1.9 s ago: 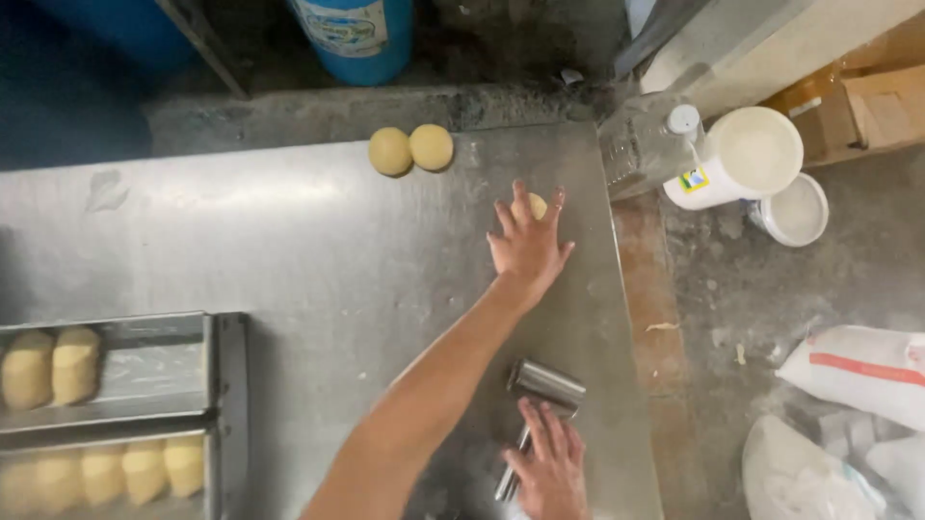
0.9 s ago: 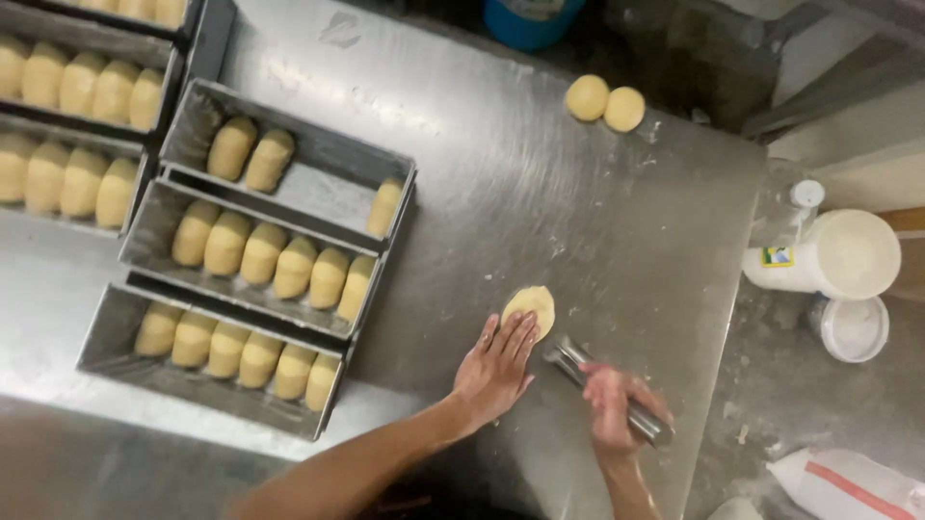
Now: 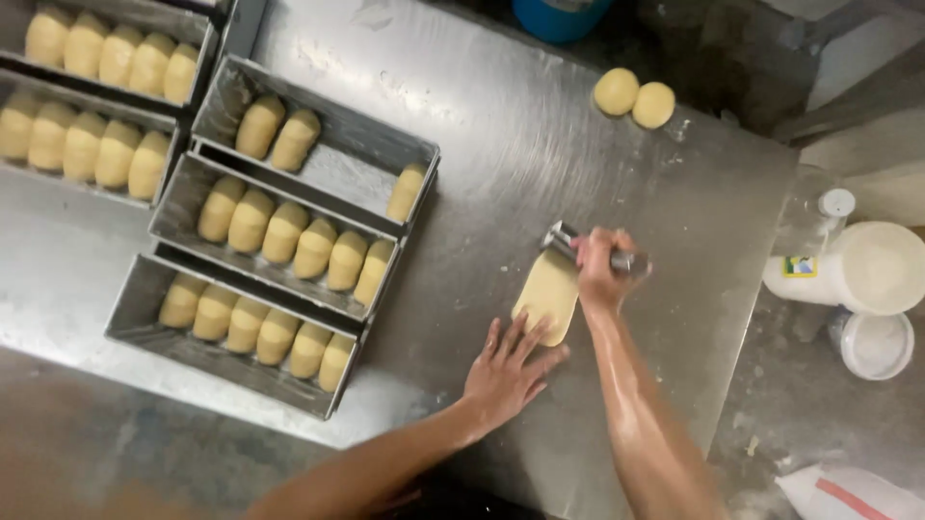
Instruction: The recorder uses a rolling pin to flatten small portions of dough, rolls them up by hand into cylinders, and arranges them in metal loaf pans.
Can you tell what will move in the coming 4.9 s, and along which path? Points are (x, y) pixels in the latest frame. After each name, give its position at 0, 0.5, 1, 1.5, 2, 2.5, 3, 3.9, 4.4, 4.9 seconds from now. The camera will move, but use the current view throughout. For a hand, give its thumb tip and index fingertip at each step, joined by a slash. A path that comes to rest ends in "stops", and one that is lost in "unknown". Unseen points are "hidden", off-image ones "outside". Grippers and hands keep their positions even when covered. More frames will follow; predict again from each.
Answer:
steel dough roller with handle: (590, 250) (571, 345) (621, 366) (669, 327) stops
portion of yellow dough: (546, 298) (555, 303) (555, 303) (560, 320) (554, 321) (550, 324) (550, 328) (543, 337) (528, 347) (470, 309)
left hand: (542, 398)/(560, 353) (517, 288)/(495, 232) (456, 404)/(472, 409) (563, 289)/(566, 257) (557, 276)/(554, 269) (548, 308)/(551, 289) (542, 322)/(540, 302) (529, 343)/(532, 318) (514, 364)/(500, 336) (392, 316)/(391, 324)
right hand: (590, 250)/(578, 268) (575, 336)/(566, 356) (608, 376)/(608, 382) (588, 299)/(587, 261) (570, 287)/(572, 283) (564, 311)/(569, 299) (565, 331)/(571, 320) (554, 353)/(561, 337) (534, 366)/(544, 339) (473, 306)/(465, 291)

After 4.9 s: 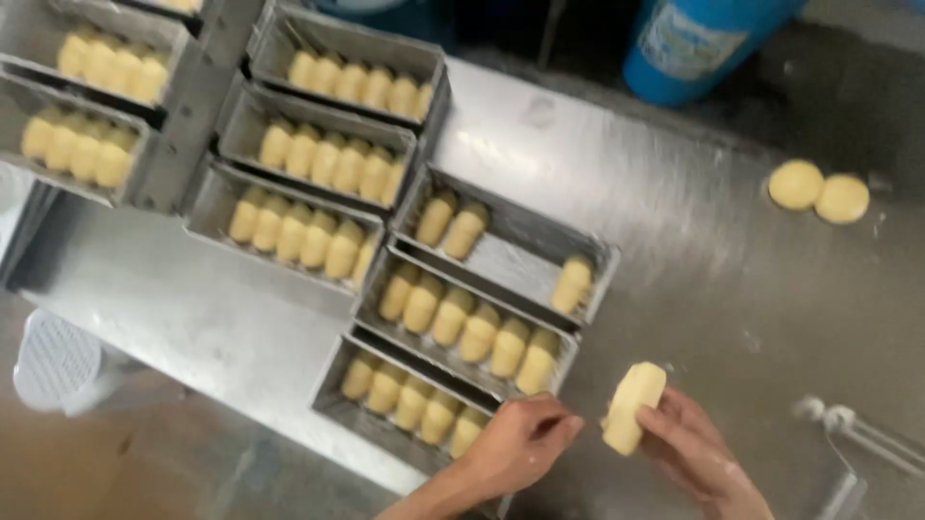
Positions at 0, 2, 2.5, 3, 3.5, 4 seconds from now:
steel dough roller with handle: (867, 451) (867, 451) (866, 445) (869, 494) (860, 484) (743, 373)
portion of yellow dough: (633, 407) (495, 238) stops
portion of yellow dough: (795, 185) (756, 183) (832, 243) (724, 376) (699, 383) (687, 383)
left hand: (576, 421)/(569, 425) (789, 168)/(755, 168) (852, 286)/(881, 266) (727, 427)/(757, 372) (714, 458)/(715, 396) (708, 478)/(707, 417)
right hand: (641, 406)/(622, 383) outside/(791, 509) (784, 502)/(812, 469) outside (810, 493)/(816, 498) (745, 361)/(736, 376)

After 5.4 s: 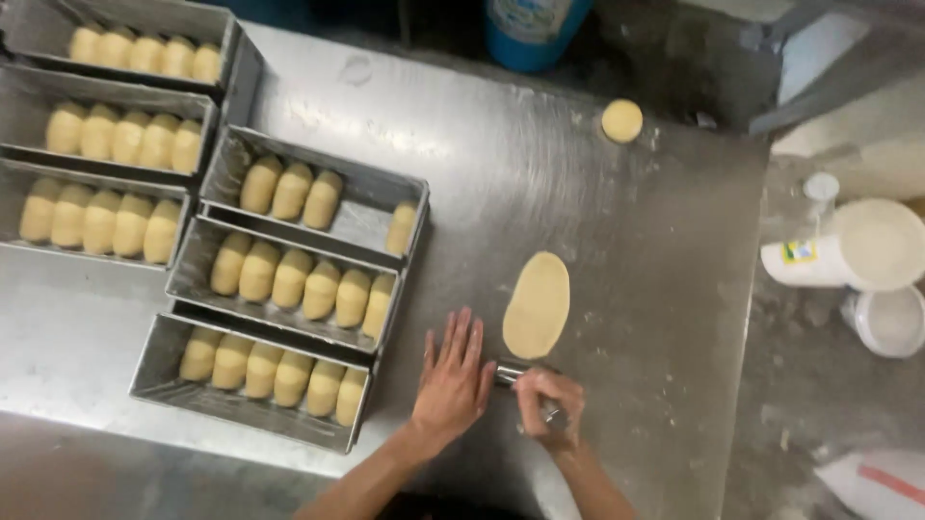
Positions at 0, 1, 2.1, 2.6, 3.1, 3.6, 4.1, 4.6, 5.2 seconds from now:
steel dough roller with handle: (526, 386) (656, 355) stops
portion of yellow dough: (536, 305) (544, 329) (535, 342) (537, 351) (510, 359) (370, 286) (348, 222) (351, 219) (354, 215)
left hand: (490, 372)/(476, 328) (527, 307)/(532, 290) (527, 346)/(523, 315) (521, 361)/(525, 325) (494, 373)/(490, 365) (310, 290)/(291, 237) (207, 254)/(211, 222) (353, 219)/(347, 220) (320, 187)/(324, 191)
right hand: (531, 382)/(531, 392) (565, 310)/(562, 298) (536, 349)/(549, 330) (533, 366)/(545, 332) (514, 377)/(516, 348) (380, 285)/(378, 264) (354, 215)/(365, 222) (352, 200)/(368, 233) (352, 209)/(375, 207)

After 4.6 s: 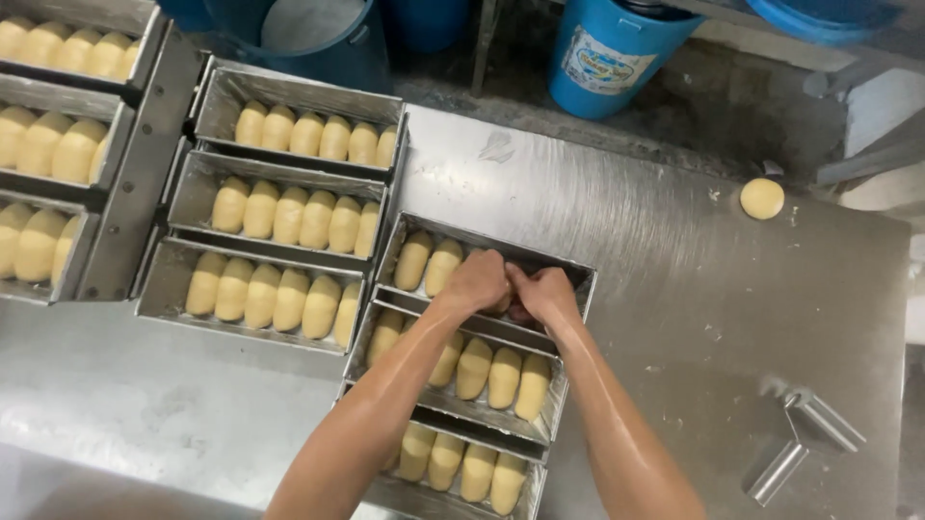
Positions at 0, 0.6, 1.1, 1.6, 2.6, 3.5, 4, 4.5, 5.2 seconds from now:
steel dough roller with handle: (812, 430) (812, 430) (812, 430) (799, 419) (787, 477) (811, 476) (742, 368) (743, 351) (816, 427)
portion of yellow dough: (762, 198) (762, 198) (762, 198) (762, 198) (730, 417) (701, 408) (702, 399) (706, 402) (714, 421)
left hand: (501, 282)/(491, 281) (474, 252)/(471, 253) (507, 262)/(500, 264) (767, 235)/(764, 210) (731, 461)/(750, 408) (699, 473)/(702, 422) (699, 483)/(695, 426) (694, 490)/(702, 439) (650, 512)/(637, 463)
right hand: (509, 267)/(520, 297) (504, 273)/(519, 269) (565, 301)/(560, 289) (735, 465)/(763, 439) outside/(770, 516) (822, 467)/(806, 476) (766, 360)/(748, 384) (770, 341)/(762, 361) (799, 438)/(816, 439)

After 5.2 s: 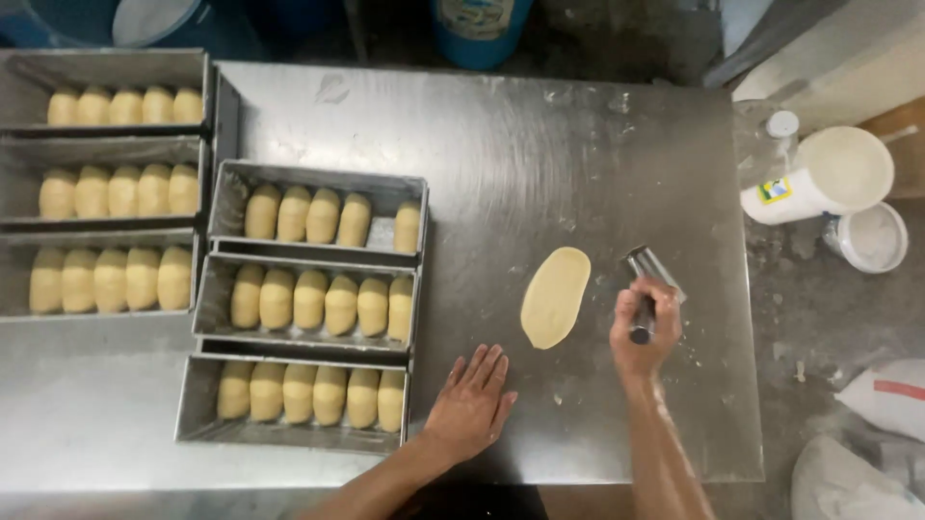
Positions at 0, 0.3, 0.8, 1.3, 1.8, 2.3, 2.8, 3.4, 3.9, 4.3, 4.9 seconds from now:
portion of yellow dough: (555, 298) (569, 291) (574, 297) (564, 305) (563, 308) (563, 312) (556, 319) (526, 326) (456, 315) (370, 210) (367, 215)
left hand: (512, 393)/(501, 355) (555, 313)/(551, 282) (565, 272)/(570, 258) (554, 288)/(554, 278) (546, 296)/(547, 282) (548, 305)/(548, 290) (537, 324)/(543, 298) (505, 329)/(495, 320) (414, 316)/(427, 297) (254, 278)/(265, 257) (260, 323)/(270, 304)
right hand: (624, 292)/(636, 289) (628, 320)/(621, 279) (595, 291)/(594, 276) (578, 306)/(580, 296) (579, 312)/(582, 301) (576, 321)/(583, 310) (556, 339)/(570, 315) (529, 342)/(541, 310) (447, 322)/(456, 303) (360, 207)/(379, 203) (374, 216)/(397, 227)

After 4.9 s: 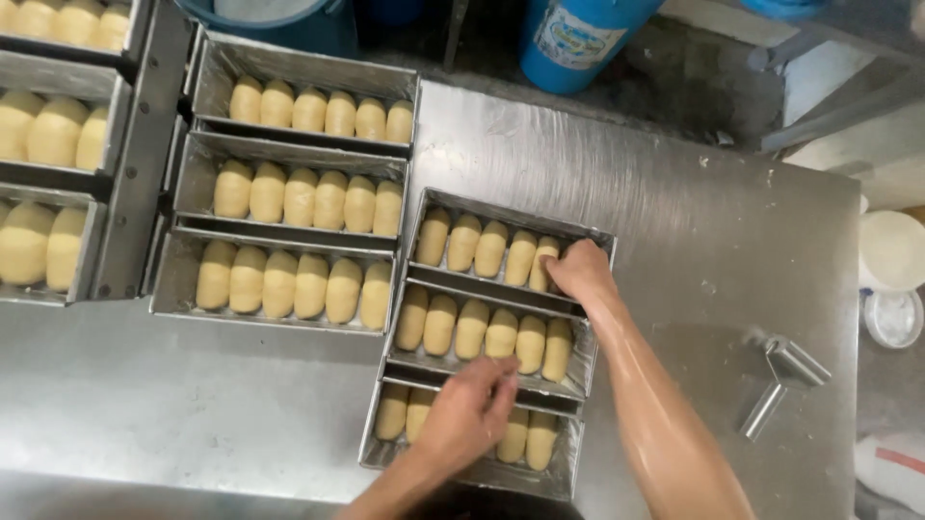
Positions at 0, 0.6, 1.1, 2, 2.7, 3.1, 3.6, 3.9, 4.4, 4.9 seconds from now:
portion of yellow dough: (491, 250) (491, 250) (489, 333) (522, 340) hidden hidden hidden (520, 342) stops
portion of yellow dough: (520, 259) (520, 259) (517, 325) (544, 321) (554, 329) (556, 330) (558, 332) (548, 327) stops
portion of yellow dough: (545, 264) (559, 284) (556, 350) (572, 314) (569, 305) (561, 314) (564, 303) stops
three-section metal loaf pan: (488, 337) (489, 325) (536, 387) (547, 403) (549, 403) (542, 409) (547, 402) stops
left hand: (501, 377)/(500, 357) (395, 390)/(383, 381) outside (520, 371)/(541, 336) (567, 346)/(582, 308) (555, 352)/(579, 314) (546, 363)/(564, 327) (524, 382)/(542, 343) (493, 401)/(511, 354) (490, 385)/(498, 369)
right hand: (548, 264)/(564, 277) (614, 495)/(606, 482) outside/(606, 516) outside outside outside outside outside stops

